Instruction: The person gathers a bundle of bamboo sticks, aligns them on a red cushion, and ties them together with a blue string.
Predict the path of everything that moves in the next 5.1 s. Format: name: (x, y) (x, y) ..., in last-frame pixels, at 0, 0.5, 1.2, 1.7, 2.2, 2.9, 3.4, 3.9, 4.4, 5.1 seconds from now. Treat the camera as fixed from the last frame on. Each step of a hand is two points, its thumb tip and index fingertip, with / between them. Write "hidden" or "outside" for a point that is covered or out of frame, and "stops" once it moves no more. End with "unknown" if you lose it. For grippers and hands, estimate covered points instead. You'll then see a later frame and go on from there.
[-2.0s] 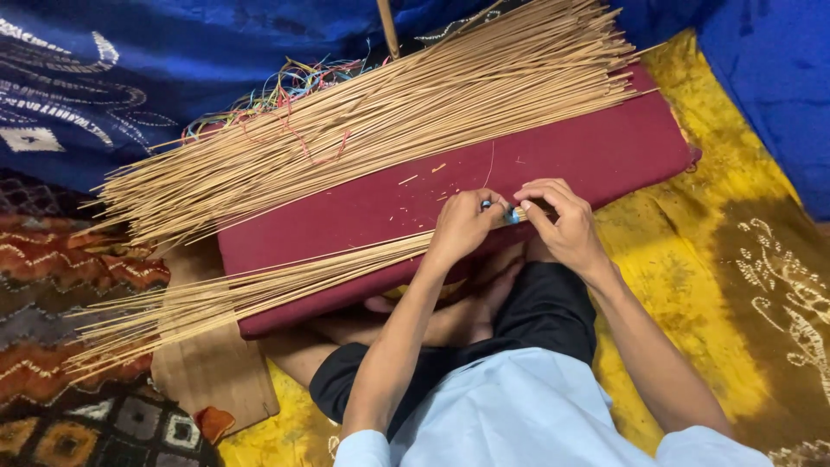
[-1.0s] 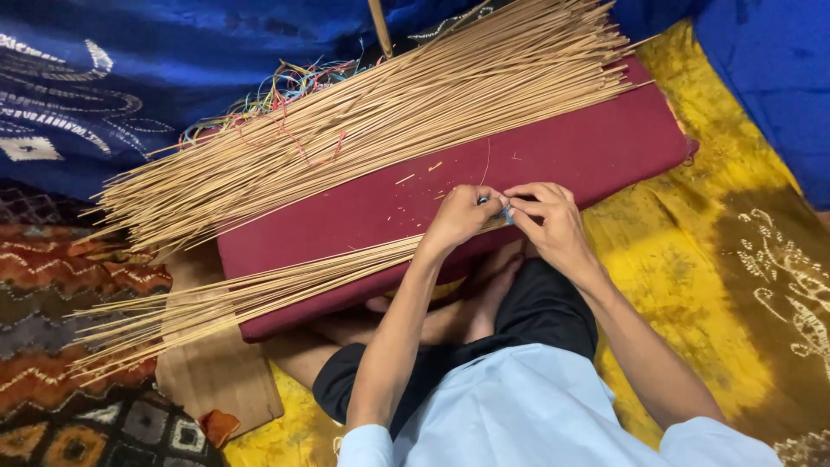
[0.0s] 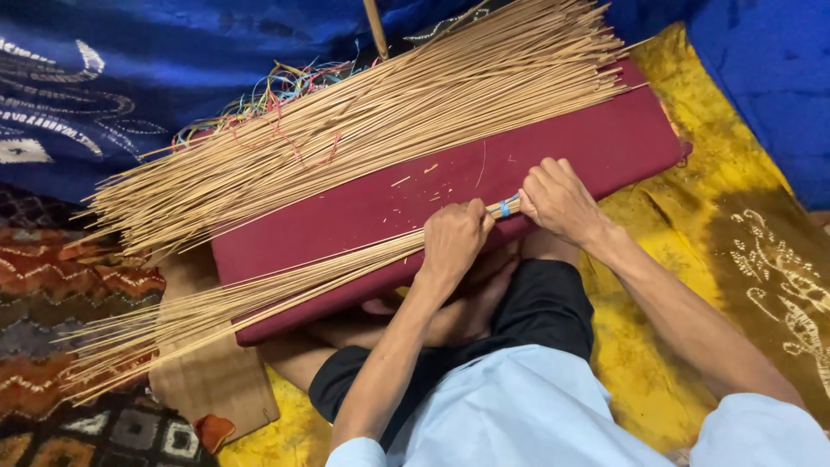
blue string: (506, 208) (514, 201) (508, 183) (508, 186) (504, 189) (503, 184) (502, 188) (505, 178) (514, 186) (508, 198)
left hand: (487, 212)/(475, 222) (488, 213)/(476, 215) (507, 206)/(490, 222) (499, 214)/(489, 225) (491, 218)/(481, 225) (513, 229)/(499, 223) (498, 226)/(493, 231) (505, 218)/(505, 217) (508, 209)/(506, 214) (492, 206)/(486, 207)
right hand: (519, 187)/(536, 198) (526, 209)/(537, 211) (501, 187)/(512, 196) (502, 175)/(509, 189) (500, 176)/(510, 188) (497, 188)/(498, 192) (495, 184)/(506, 188) (499, 187)/(504, 189) (504, 187)/(512, 191) (506, 189)/(513, 190)

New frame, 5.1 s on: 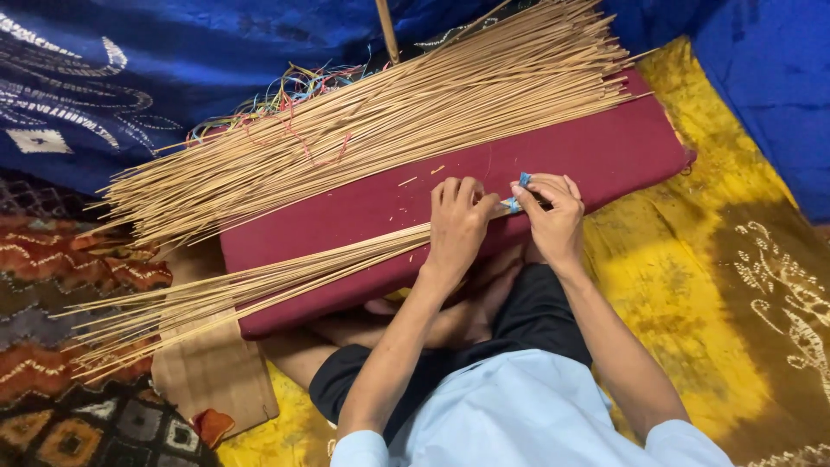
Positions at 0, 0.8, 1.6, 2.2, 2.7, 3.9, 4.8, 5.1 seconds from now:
blue string: (516, 196) (520, 171) (513, 175) (520, 177) (519, 190) (514, 197) (514, 208) (512, 207)
left hand: (500, 203)/(494, 204) (516, 210)/(509, 216) (511, 217)/(518, 212) (516, 210)/(520, 206) (509, 207)/(518, 199) (511, 195)/(514, 193) (509, 201)/(497, 180) (505, 202)/(499, 179)

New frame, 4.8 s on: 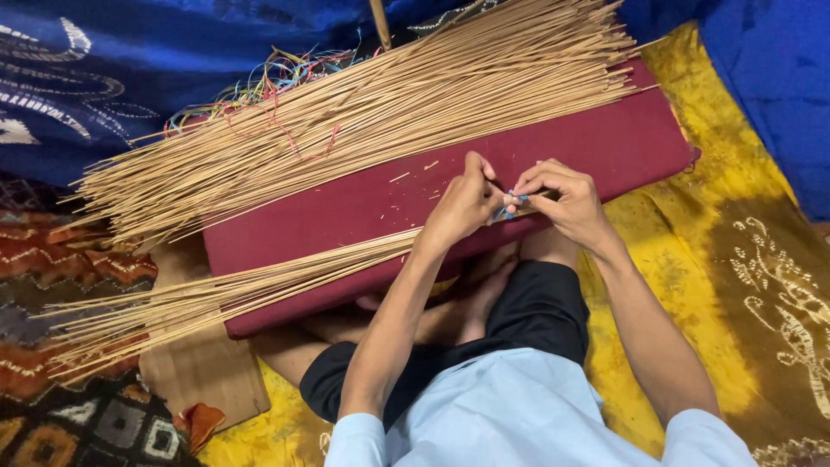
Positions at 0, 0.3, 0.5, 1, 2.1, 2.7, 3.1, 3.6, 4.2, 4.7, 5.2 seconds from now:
blue string: (510, 209) (508, 208) (510, 208) (515, 200) (511, 200) (506, 196) (501, 198) (505, 199) (508, 192) (503, 198) (505, 207)
left hand: (505, 201)/(493, 179) (501, 202)/(495, 178) (503, 205)/(502, 183) (511, 212)/(512, 199) (508, 205)/(510, 200) (506, 204)/(504, 198) stops
right hand: (517, 198)/(518, 194) (514, 199)/(514, 195) (516, 196)/(515, 196) (511, 200)/(516, 189) (502, 187)/(503, 183) (508, 193)/(508, 190) (505, 194)/(500, 188) (508, 191)/(514, 189) (509, 191)/(517, 186) (508, 198)/(503, 187) (512, 203)/(509, 199)

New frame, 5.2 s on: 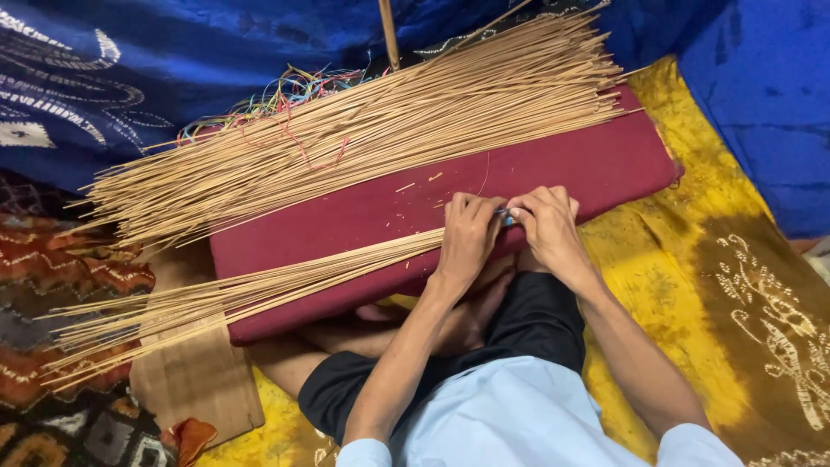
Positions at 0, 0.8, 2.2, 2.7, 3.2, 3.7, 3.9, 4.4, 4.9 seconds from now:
left hand: (502, 216)/(505, 206) (498, 221)/(503, 222) (503, 218)/(495, 212) (503, 216)/(492, 212) (507, 218)/(493, 219) (493, 207)/(492, 198) (491, 214)/(489, 198) (489, 229)/(486, 226) (488, 231)/(489, 216)
right hand: (512, 213)/(509, 210) (510, 218)/(509, 210) (510, 207)/(507, 202) (509, 202)/(510, 212) (507, 200)/(503, 206) (507, 196)/(502, 196) (504, 194)/(500, 192) (508, 197)/(507, 185) (509, 196)/(507, 182)

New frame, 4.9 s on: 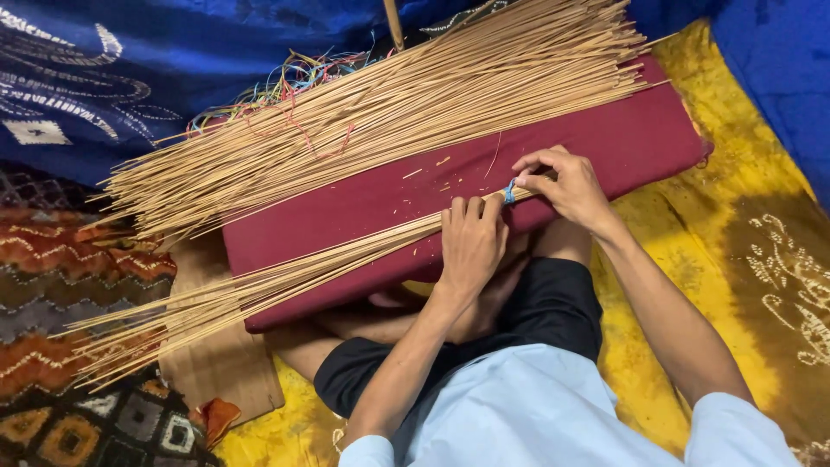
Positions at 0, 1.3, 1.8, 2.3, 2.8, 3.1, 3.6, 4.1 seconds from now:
left hand: (497, 221)/(497, 205) (495, 211)/(485, 210) (507, 205)/(508, 207) (504, 212)/(501, 215) (505, 220)/(496, 218) (509, 224)/(485, 211) (491, 213)/(482, 212) (488, 208)/(478, 212)

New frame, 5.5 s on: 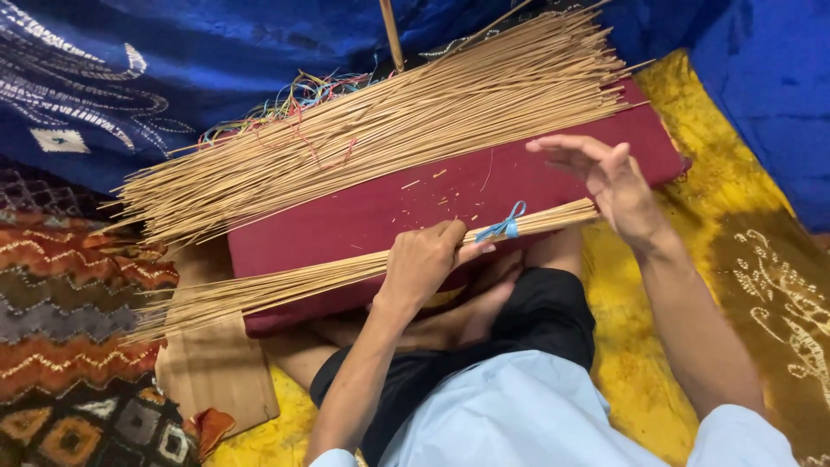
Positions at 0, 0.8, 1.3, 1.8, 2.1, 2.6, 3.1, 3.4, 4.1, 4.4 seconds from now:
small bundle of bamboo sticks: (357, 270) (346, 264) (351, 239) (353, 205) (337, 212) (320, 147) (678, 27) outside outside outside
blue string: (506, 226) (558, 211) (564, 186) (574, 181) (581, 178) (594, 172) (652, 167) (687, 164) (733, 153) (719, 163)
left hand: (486, 248)/(455, 244) (433, 258)/(406, 249) (347, 261)/(339, 243) (345, 217)/(329, 203) (399, 211)/(373, 175) (433, 168)/(424, 145) (580, 112)/(596, 82) (603, 127)/(617, 112) (690, 109)/(697, 106) (692, 93)/(704, 88)
right hand: (629, 139)/(541, 138) (581, 217)/(600, 204) (577, 189)/(582, 190) (518, 169)/(534, 155) (521, 166)/(527, 153) (557, 165)/(555, 147) (654, 142)/(653, 141) (710, 124)/(712, 119) outside outside

